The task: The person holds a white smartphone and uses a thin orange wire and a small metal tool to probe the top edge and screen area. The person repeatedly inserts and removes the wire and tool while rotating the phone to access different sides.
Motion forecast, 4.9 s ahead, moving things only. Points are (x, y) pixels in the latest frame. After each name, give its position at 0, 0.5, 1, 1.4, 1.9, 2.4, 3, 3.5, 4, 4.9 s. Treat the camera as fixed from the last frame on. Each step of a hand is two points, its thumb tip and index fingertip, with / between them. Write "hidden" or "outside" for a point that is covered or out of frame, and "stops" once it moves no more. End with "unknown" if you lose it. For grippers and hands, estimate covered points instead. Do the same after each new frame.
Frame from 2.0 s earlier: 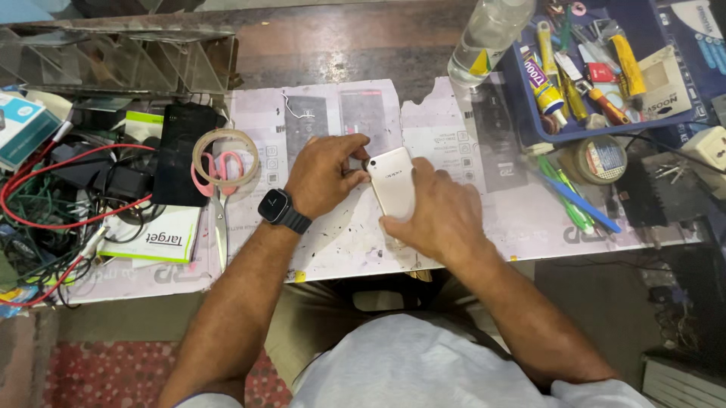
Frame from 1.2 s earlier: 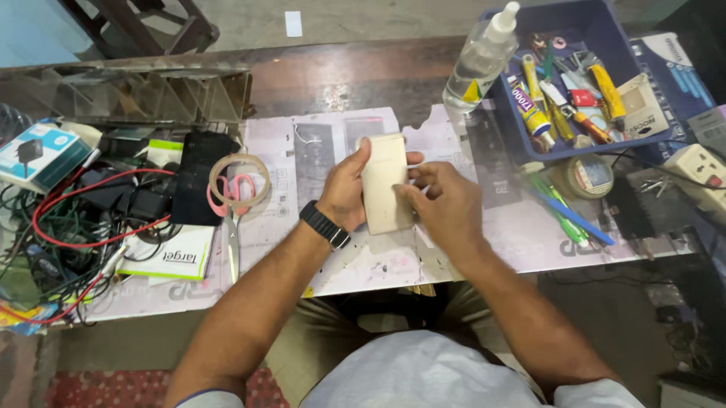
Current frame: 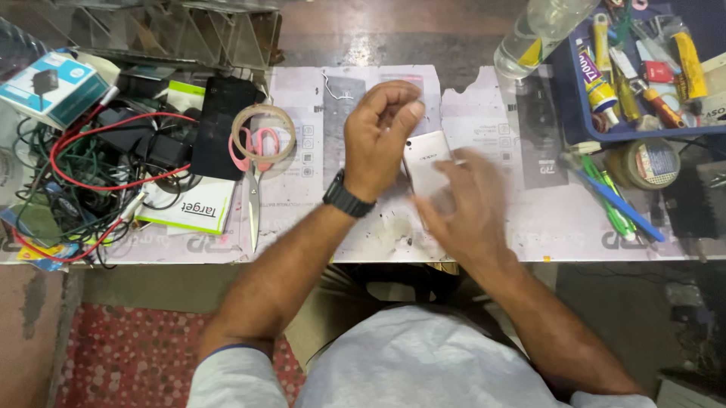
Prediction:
blue toothbrush: (618, 204) (618, 204) (618, 204) (618, 204) (608, 181) (572, 184) (578, 196) stops
left hand: (422, 102)/(419, 91) (353, 227)/(455, 211) (396, 363)/(475, 316) (495, 109)/(485, 122) (433, 171)/(441, 124) (410, 169)/(428, 126) (412, 165)/(427, 129) (349, 315)/(357, 298) (316, 251)/(316, 249) (365, 276)/(394, 286)
right hand: (412, 202)/(434, 166) (363, 320)/(302, 245) (573, 290)/(524, 356) (362, 234)/(354, 196) (590, 191)/(601, 183) (569, 191)/(582, 183) (426, 213)/(464, 174) (415, 206)/(449, 165) (414, 209)/(449, 171) (375, 299)/(362, 245)

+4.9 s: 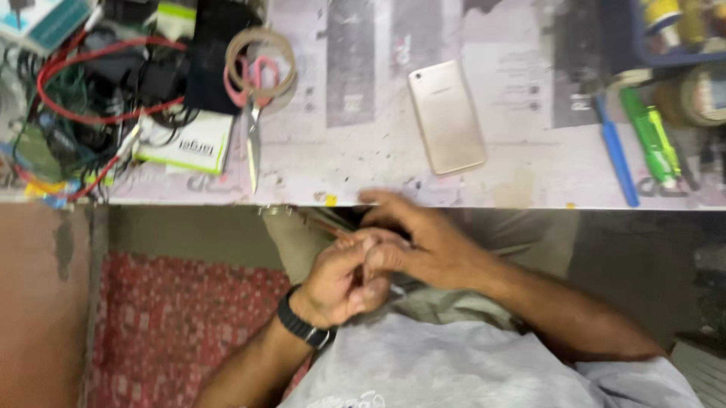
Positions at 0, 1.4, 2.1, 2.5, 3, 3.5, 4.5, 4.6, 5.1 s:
white and gold smartphone: (447, 118) (447, 118) (483, 110) (475, 103) (434, 54) (423, 64) (453, 106) (451, 106) (463, 91)
small metal pin tool with orange wire: (340, 232) (493, 145) (528, 135) (522, 133) (507, 119) (499, 126) (482, 105) (482, 104) (487, 95)
left hand: (367, 237)/(398, 248) (459, 156)/(460, 134) (508, 118)/(456, 50) (487, 105)/(458, 75) (426, 29)/(460, 18) (415, 11)/(453, 39) (480, 124)/(476, 27) (480, 122)/(473, 29) (479, 127)/(481, 22)
right hand: (373, 259)/(362, 204) (520, 134)/(498, 130) (535, 104)/(535, 101) (538, 95)/(530, 85) (527, 105)/(519, 95) (512, 112)/(512, 94) (488, 77)/(500, 61) (488, 77)/(499, 62) (495, 86)/(512, 72)

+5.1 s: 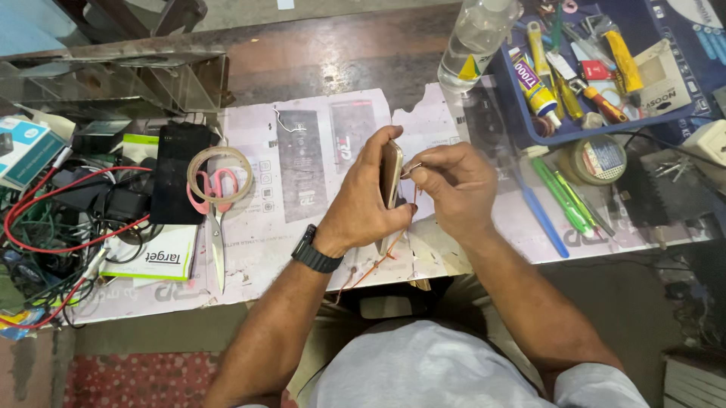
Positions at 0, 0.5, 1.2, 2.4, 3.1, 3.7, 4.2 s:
white and gold smartphone: (391, 181) (396, 182) (397, 183) (393, 171) (348, 187) (353, 208) (356, 203)
small metal pin tool with orange wire: (413, 181) (421, 181) (422, 182) (425, 179) (423, 184) (415, 194) (400, 204)
left hand: (411, 209)/(395, 128) (413, 217)/(405, 134) (415, 223)/(400, 120) (400, 206)/(406, 125) (325, 148)/(369, 163) (339, 172)/(385, 181) (348, 165)/(383, 177)
right hand: (418, 174)/(429, 162) (426, 174)/(435, 161) (425, 169)/(433, 158) (436, 167)/(440, 154) (431, 170)/(436, 156) (421, 185)/(428, 170) (402, 185)/(414, 174)

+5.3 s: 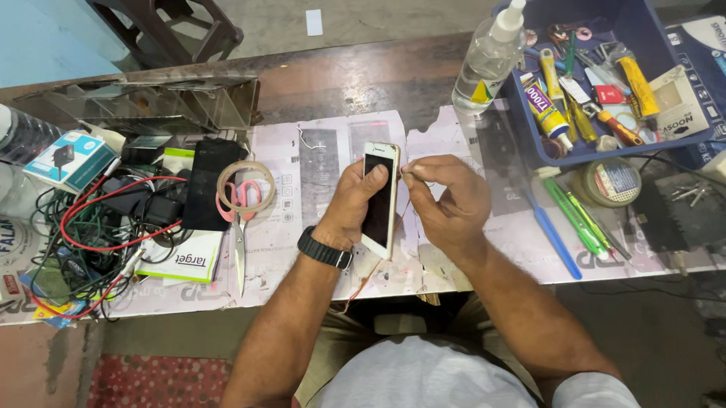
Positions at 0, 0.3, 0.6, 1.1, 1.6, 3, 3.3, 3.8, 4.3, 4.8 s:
left hand: (379, 170)/(396, 175) (384, 164)/(391, 152) (387, 167)/(381, 140) (385, 168)/(379, 142) (383, 166)/(379, 142) (386, 168)/(379, 144) stops

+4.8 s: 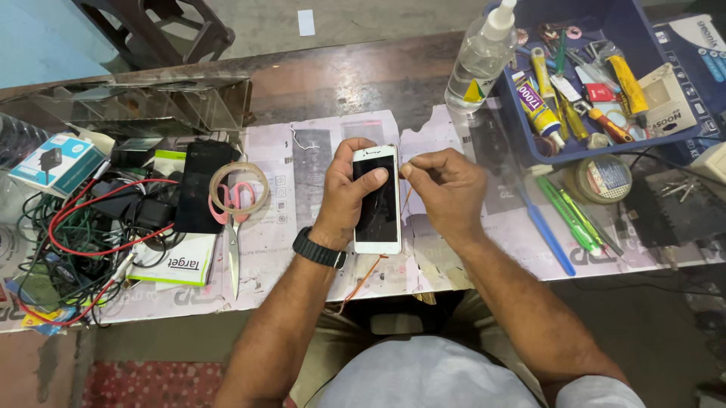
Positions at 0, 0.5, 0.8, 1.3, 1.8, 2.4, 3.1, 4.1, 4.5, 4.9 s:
white and gold smartphone: (377, 201) (374, 196) (366, 194) (371, 201) (368, 201) (360, 209) (369, 216) (374, 213) stops
small metal pin tool with orange wire: (410, 188) (410, 187) (414, 180) (415, 185) (417, 193) (413, 199) (411, 202) (410, 207) (409, 202) (408, 200)
left hand: (384, 170)/(374, 149) (382, 168)/(373, 147) (372, 164)/(367, 144) (380, 171)/(379, 148) (375, 171)/(377, 147) (360, 171)/(382, 150) (377, 181)/(392, 161) (383, 180)/(389, 160) (383, 177)/(385, 156) (384, 176)/(383, 154)
right hand: (407, 167)/(413, 164) (411, 163)/(416, 157) (422, 161)/(421, 151) (426, 159)/(425, 153) (414, 169)/(415, 159) (406, 185)/(409, 174) (406, 187)/(418, 179) (405, 186)/(413, 179) (410, 181)/(415, 176) (409, 180)/(414, 176)

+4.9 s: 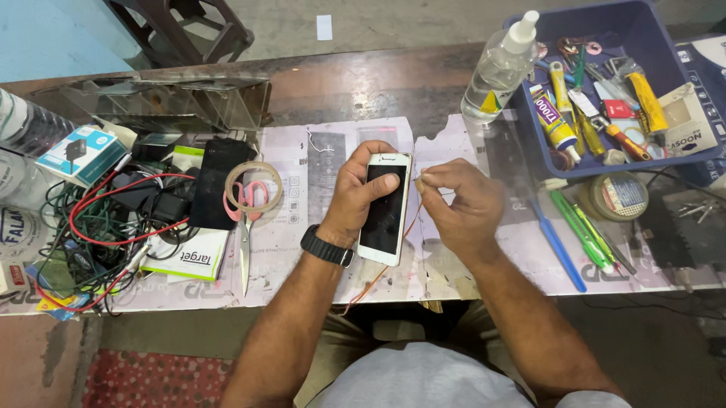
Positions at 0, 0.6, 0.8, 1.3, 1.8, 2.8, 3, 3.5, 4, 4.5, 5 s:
small metal pin tool with orange wire: (420, 203) (419, 201) (419, 201) (418, 201) (420, 198) (414, 194) (414, 194) (421, 186) stops
right hand: (422, 183)/(427, 179) (421, 185)/(424, 180) (420, 185)/(423, 181) (418, 184)/(422, 179) (419, 179)/(426, 173) (412, 179)/(413, 178) (411, 178)/(413, 177) (436, 163)/(432, 166) (439, 170)/(434, 161) stops

